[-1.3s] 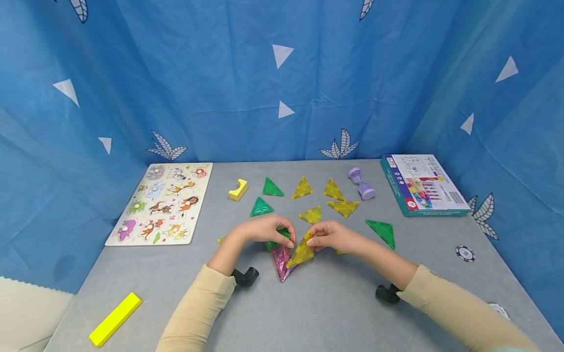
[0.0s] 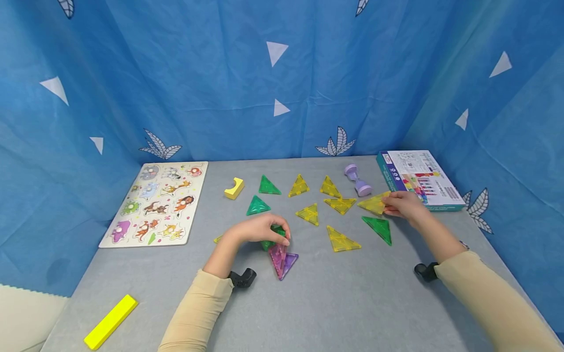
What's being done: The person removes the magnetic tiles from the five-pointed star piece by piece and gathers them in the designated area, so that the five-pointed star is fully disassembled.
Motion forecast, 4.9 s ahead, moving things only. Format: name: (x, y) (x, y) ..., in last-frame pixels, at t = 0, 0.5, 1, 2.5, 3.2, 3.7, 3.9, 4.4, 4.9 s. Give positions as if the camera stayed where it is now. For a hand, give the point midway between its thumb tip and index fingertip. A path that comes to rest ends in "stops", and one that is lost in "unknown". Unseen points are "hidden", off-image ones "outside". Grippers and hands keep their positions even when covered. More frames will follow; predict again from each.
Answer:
pink triangular magnetic tile: (278, 259) (278, 259) (278, 259) (287, 255) (293, 250) (304, 232) (305, 228) (300, 224) (305, 215)
purple triangular magnetic tile: (288, 262) (288, 262) (288, 262) hidden hidden (302, 242) (303, 238) (298, 234) (292, 227)
left hand: (288, 245) (288, 244) (288, 245) (289, 236) (286, 237) (285, 237) (285, 237) (290, 236) (286, 228)
right hand: (385, 201) (385, 202) (389, 197) (284, 250) (290, 247) (304, 227) (306, 222) (301, 219) (307, 211)

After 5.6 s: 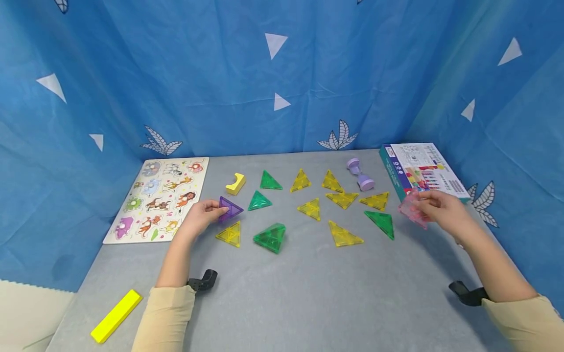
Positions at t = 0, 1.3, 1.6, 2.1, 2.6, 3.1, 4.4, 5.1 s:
pink triangular magnetic tile: (414, 209) (416, 232) stops
green triangular magnetic tile: (279, 236) (279, 236) (279, 236) (281, 238) (280, 250) (295, 240) (319, 273) (319, 273)
green triangular magnetic tile: (270, 240) (270, 240) (270, 240) (269, 241) (267, 247) (268, 251) (269, 253) (254, 260)
purple triangular magnetic tile: hidden hidden hidden hidden hidden (280, 252) (280, 252) (292, 239)
left hand: (223, 210) (236, 195) (274, 216) (283, 229) (282, 235) (275, 239) (278, 243) (260, 250)
right hand: (416, 201) (395, 202) (344, 212) (281, 242) (285, 237) (299, 228) (286, 240) (297, 233)

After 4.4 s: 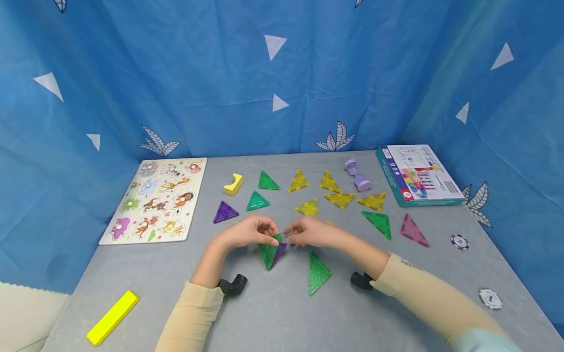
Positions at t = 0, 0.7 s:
green triangular magnetic tile: (268, 252) (253, 260)
purple triangular magnetic tile: (281, 251) (291, 239)
left hand: (277, 243) (259, 250)
right hand: (285, 240) (295, 233)

